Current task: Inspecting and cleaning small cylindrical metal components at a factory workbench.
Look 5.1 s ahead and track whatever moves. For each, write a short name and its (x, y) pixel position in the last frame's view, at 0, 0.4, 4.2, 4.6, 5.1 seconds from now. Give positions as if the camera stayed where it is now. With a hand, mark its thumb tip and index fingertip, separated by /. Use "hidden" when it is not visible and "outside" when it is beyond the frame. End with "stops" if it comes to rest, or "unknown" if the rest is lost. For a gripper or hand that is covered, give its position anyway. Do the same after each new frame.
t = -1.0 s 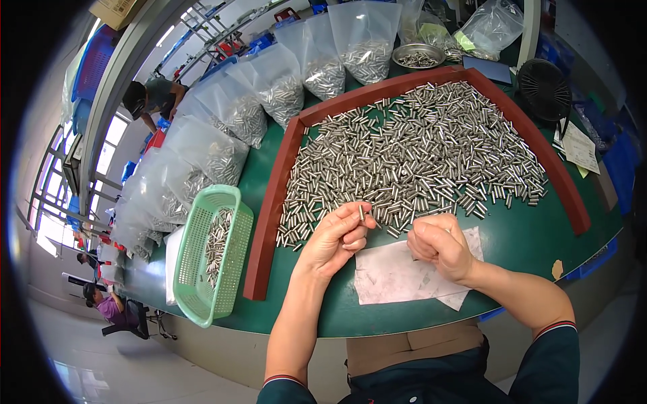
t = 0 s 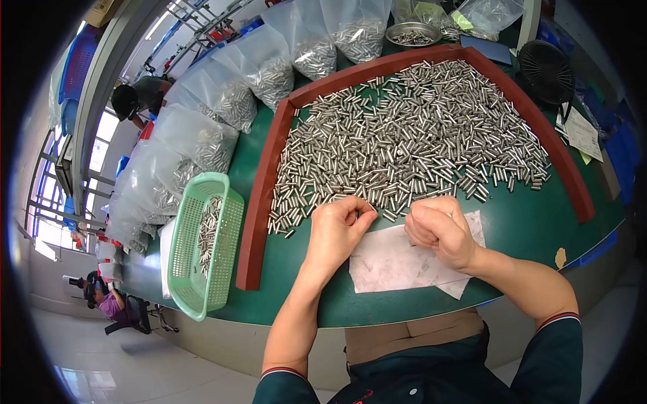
left hand: (371, 216)/(361, 214) (367, 212)/(359, 214) (369, 207)/(365, 202) (362, 197)/(359, 199) (354, 196)/(360, 190)

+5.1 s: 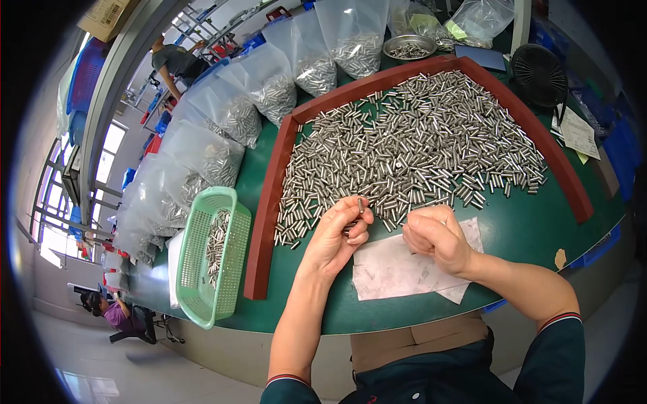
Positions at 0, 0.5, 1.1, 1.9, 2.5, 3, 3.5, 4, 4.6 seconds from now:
small metal cylinder: (361, 205) (368, 207) (401, 249) (404, 250) (404, 250) (404, 250) (404, 249) (404, 248) (376, 219)
left hand: (355, 208)/(361, 202) (362, 211)/(365, 207) (400, 254)/(391, 249) (396, 253)/(390, 253) (395, 254)/(390, 254) (396, 255)/(390, 255) (397, 252)/(391, 254) (398, 253)/(391, 253) (368, 218)/(379, 213)
right hand: (409, 219)/(432, 243) (409, 221)/(432, 245) (440, 182)/(450, 221) (429, 195)/(445, 230) (429, 198)/(444, 231) (429, 198)/(445, 231) (420, 222)/(427, 240) (425, 198)/(443, 226) (415, 226)/(437, 252)

